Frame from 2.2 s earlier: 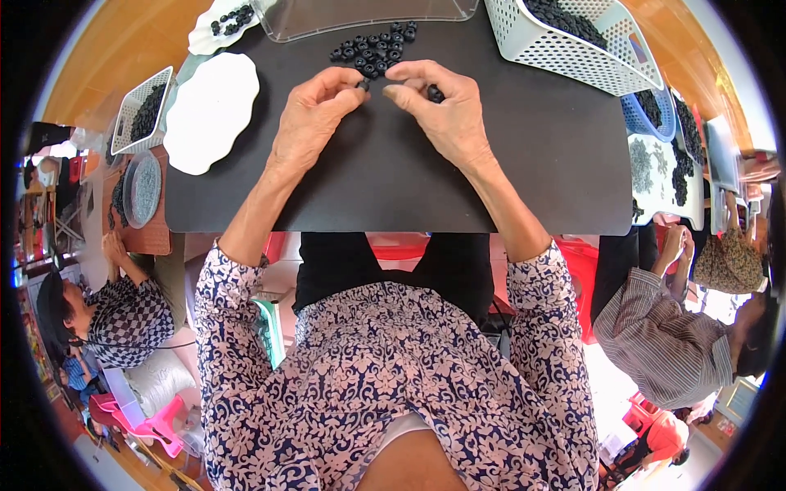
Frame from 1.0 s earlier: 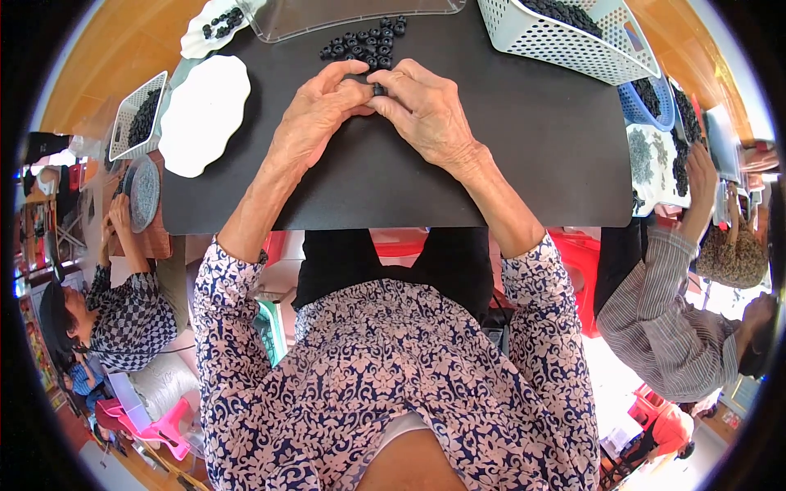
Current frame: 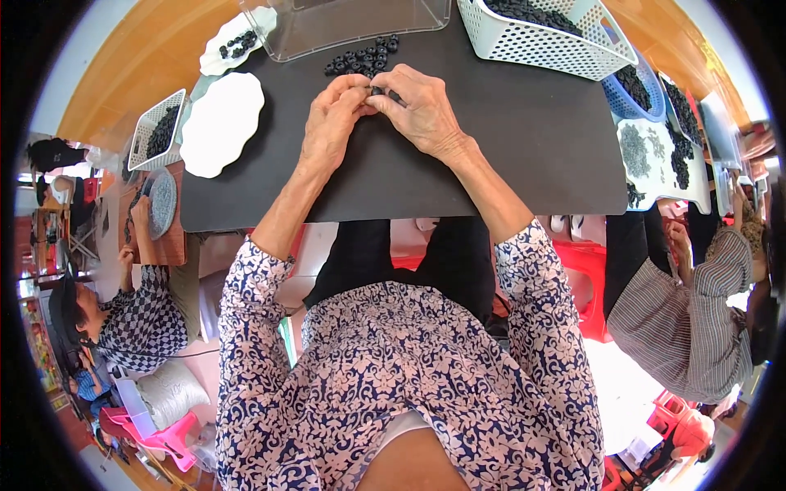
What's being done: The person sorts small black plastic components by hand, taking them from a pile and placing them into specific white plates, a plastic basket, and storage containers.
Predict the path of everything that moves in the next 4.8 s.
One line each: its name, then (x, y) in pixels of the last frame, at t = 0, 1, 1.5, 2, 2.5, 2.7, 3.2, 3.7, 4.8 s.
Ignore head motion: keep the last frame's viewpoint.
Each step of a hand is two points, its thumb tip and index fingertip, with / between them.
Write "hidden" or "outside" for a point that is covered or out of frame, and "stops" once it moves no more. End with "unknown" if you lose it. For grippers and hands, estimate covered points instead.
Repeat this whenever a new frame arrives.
small black plastic component: hidden (327, 94) (322, 92) (317, 90) (312, 88) (315, 89) (358, 103) (374, 103) (397, 86)
left hand: (362, 89)/(369, 79) (387, 119)/(391, 113) (346, 92)/(340, 86) (329, 94)/(324, 86) (314, 97)/(316, 80) (309, 95)/(311, 77) (357, 109)/(363, 105) (364, 108)/(372, 105) (362, 86)/(377, 92)
right hand: (374, 100)/(376, 81) (428, 31)/(431, 23) (395, 97)/(398, 94) (393, 109)/(397, 105) (393, 115)/(396, 111) (393, 116)/(399, 115) (374, 123)/(369, 93) (378, 121)/(376, 98) (395, 97)/(398, 81)

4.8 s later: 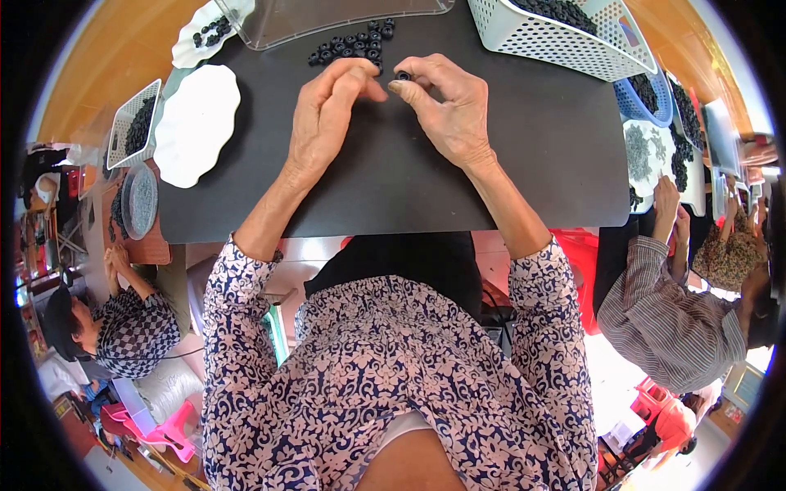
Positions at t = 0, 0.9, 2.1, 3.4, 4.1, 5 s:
small black plastic component: (403, 76) (432, 96) hidden hidden hidden hidden
small black plastic component: hidden hidden hidden hidden (381, 61) (399, 74)
left hand: (362, 74)/(378, 80) (366, 85)/(365, 77) (372, 59)/(384, 56) (371, 68)/(387, 60) (380, 63)/(383, 48) (381, 61)/(395, 55)
right hand: (398, 86)/(403, 68) (386, 96)/(393, 72) (394, 85)/(391, 75) (389, 93)/(392, 72) (430, 49)/(414, 62) (396, 84)/(396, 61)

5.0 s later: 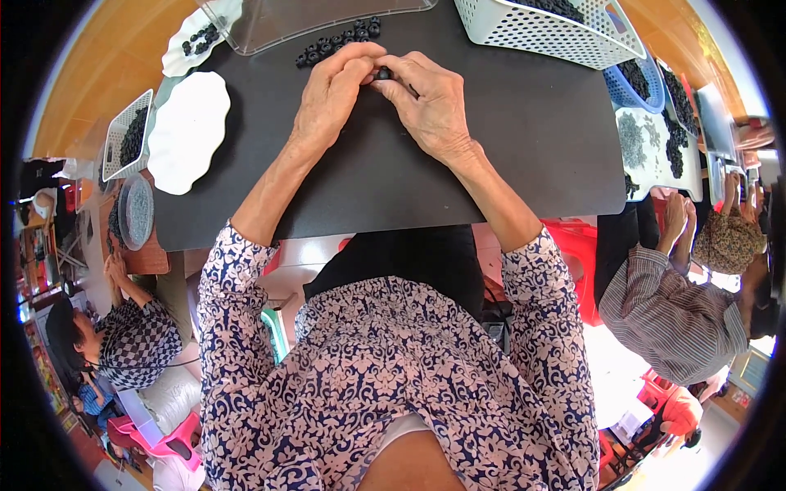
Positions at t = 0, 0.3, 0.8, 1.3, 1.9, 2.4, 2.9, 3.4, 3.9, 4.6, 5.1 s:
small black plastic component: hidden hidden (366, 53) (385, 50) (393, 64) hidden hidden hidden hidden hidden hidden
small black plastic component: hidden hidden hidden hidden hidden hidden (361, 50) (395, 60) (399, 59) stops
left hand: (364, 62)/(378, 56) (363, 73)/(384, 58) (353, 56)/(365, 38) (378, 61)/(383, 55) (381, 61)/(394, 52) (327, 47)/(335, 32) (357, 54)/(360, 37) (386, 59)/(398, 68) (406, 43)/(407, 31) (389, 45)/(393, 33) (384, 37)/(403, 34)
right hand: (381, 84)/(379, 61) (383, 78)/(382, 61) (428, 42)/(410, 62) (397, 68)/(401, 45) (390, 75)/(393, 55) (437, 39)/(420, 50) (408, 58)/(400, 48) (392, 74)/(390, 47) (388, 69)/(395, 52) (395, 67)/(401, 47) (392, 65)/(394, 45)

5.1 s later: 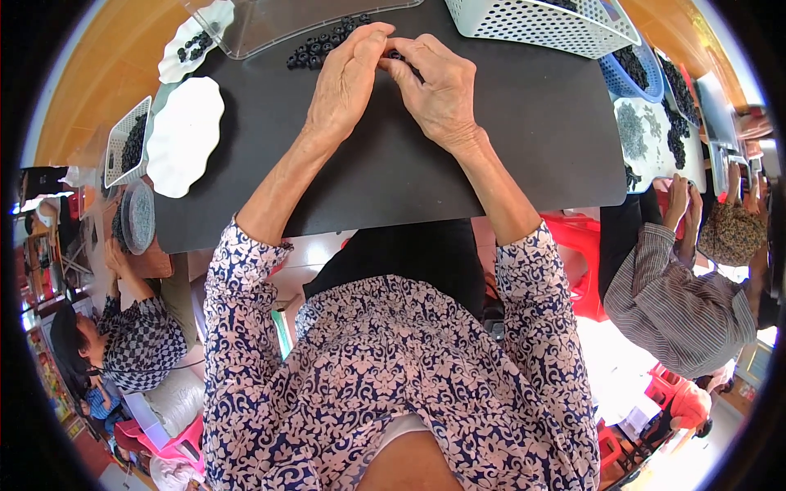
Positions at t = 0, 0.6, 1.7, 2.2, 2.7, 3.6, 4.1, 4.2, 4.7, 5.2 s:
small black plastic component: hidden (325, 59) (375, 73) hidden hidden hidden hidden hidden hidden hidden
left hand: (376, 36)/(395, 33) (315, 63)/(325, 47) (360, 48)/(380, 54) (363, 53)/(388, 71) (404, 112)/(404, 106) (360, 67)/(359, 59) (356, 55)/(359, 41) (350, 51)/(358, 41) (354, 53)/(365, 45) (379, 72)/(374, 61)
right hand: (385, 63)/(385, 44) (417, 44)/(401, 47) (371, 85)/(367, 67) (407, 42)/(409, 29) outside (404, 49)/(401, 43) (364, 76)/(359, 55) (362, 75)/(358, 52) (390, 40)/(382, 35) (390, 45)/(387, 47)

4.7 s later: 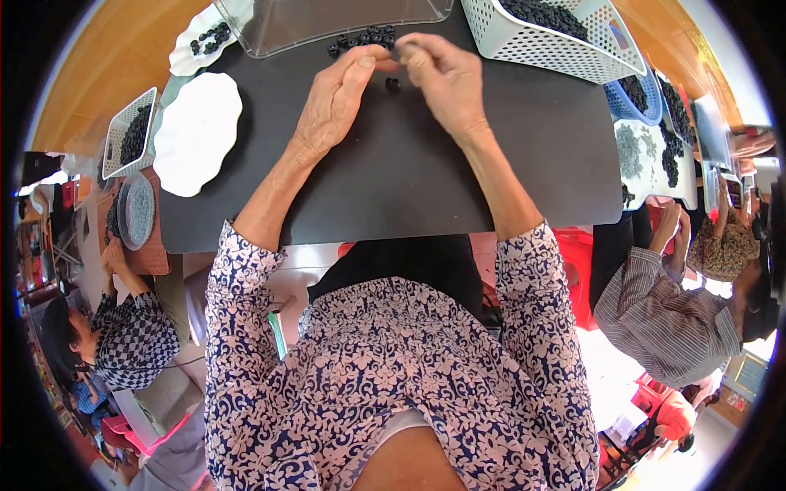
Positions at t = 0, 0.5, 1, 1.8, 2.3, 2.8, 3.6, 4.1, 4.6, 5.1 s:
small black plastic component: (392, 83) (390, 74) (388, 65) hidden hidden hidden hidden hidden hidden hidden
small black plastic component: hidden hidden hidden (333, 48) (355, 59) (377, 71) hidden hidden hidden hidden
small black plastic component: hidden hidden hidden hidden hidden hidden hidden (360, 53) (382, 55) hidden
left hand: (372, 60)/(381, 53) (392, 81)/(387, 69) (380, 57)/(387, 75) (334, 35)/(339, 45) (340, 48)/(338, 48) (363, 56)/(371, 47) (356, 53)/(353, 38) (358, 59)/(357, 44) (380, 58)/(389, 52) (376, 51)/(379, 47)
right hand: (407, 51)/(400, 45) (405, 55)/(401, 57) (381, 80)/(383, 56) (411, 54)/(407, 53) (417, 44)/(403, 46) (372, 87)/(372, 67) (423, 37)/(414, 67) (389, 57)/(388, 67) (391, 61)/(390, 58) (379, 81)/(382, 58)

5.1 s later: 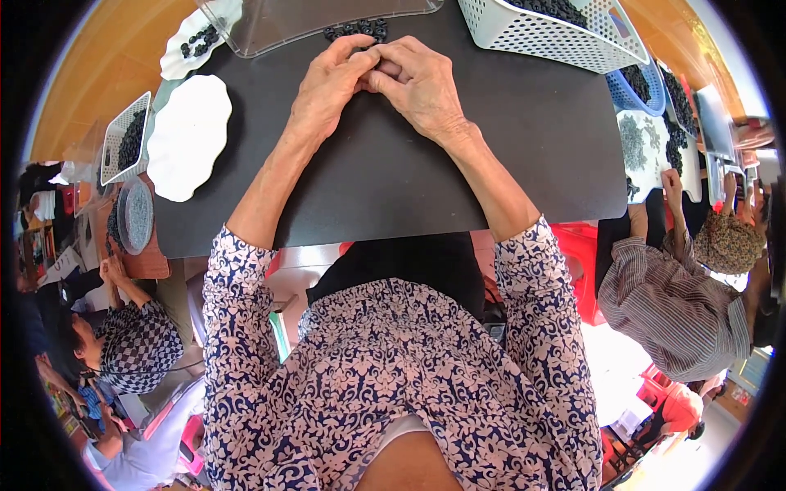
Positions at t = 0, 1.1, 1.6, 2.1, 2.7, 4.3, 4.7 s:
left hand: (368, 46)/(372, 42) (367, 48)/(360, 35) (394, 48)/(405, 57) (402, 56)/(404, 55) (405, 46)/(418, 52) (387, 64)/(409, 73) (358, 72)/(375, 88)
right hand: (372, 76)/(375, 53) (421, 30)/(401, 46) (397, 63)/(397, 41) (404, 69)/(403, 50) (408, 65)/(408, 57) (431, 12)/(428, 4) (415, 18)/(409, 7)

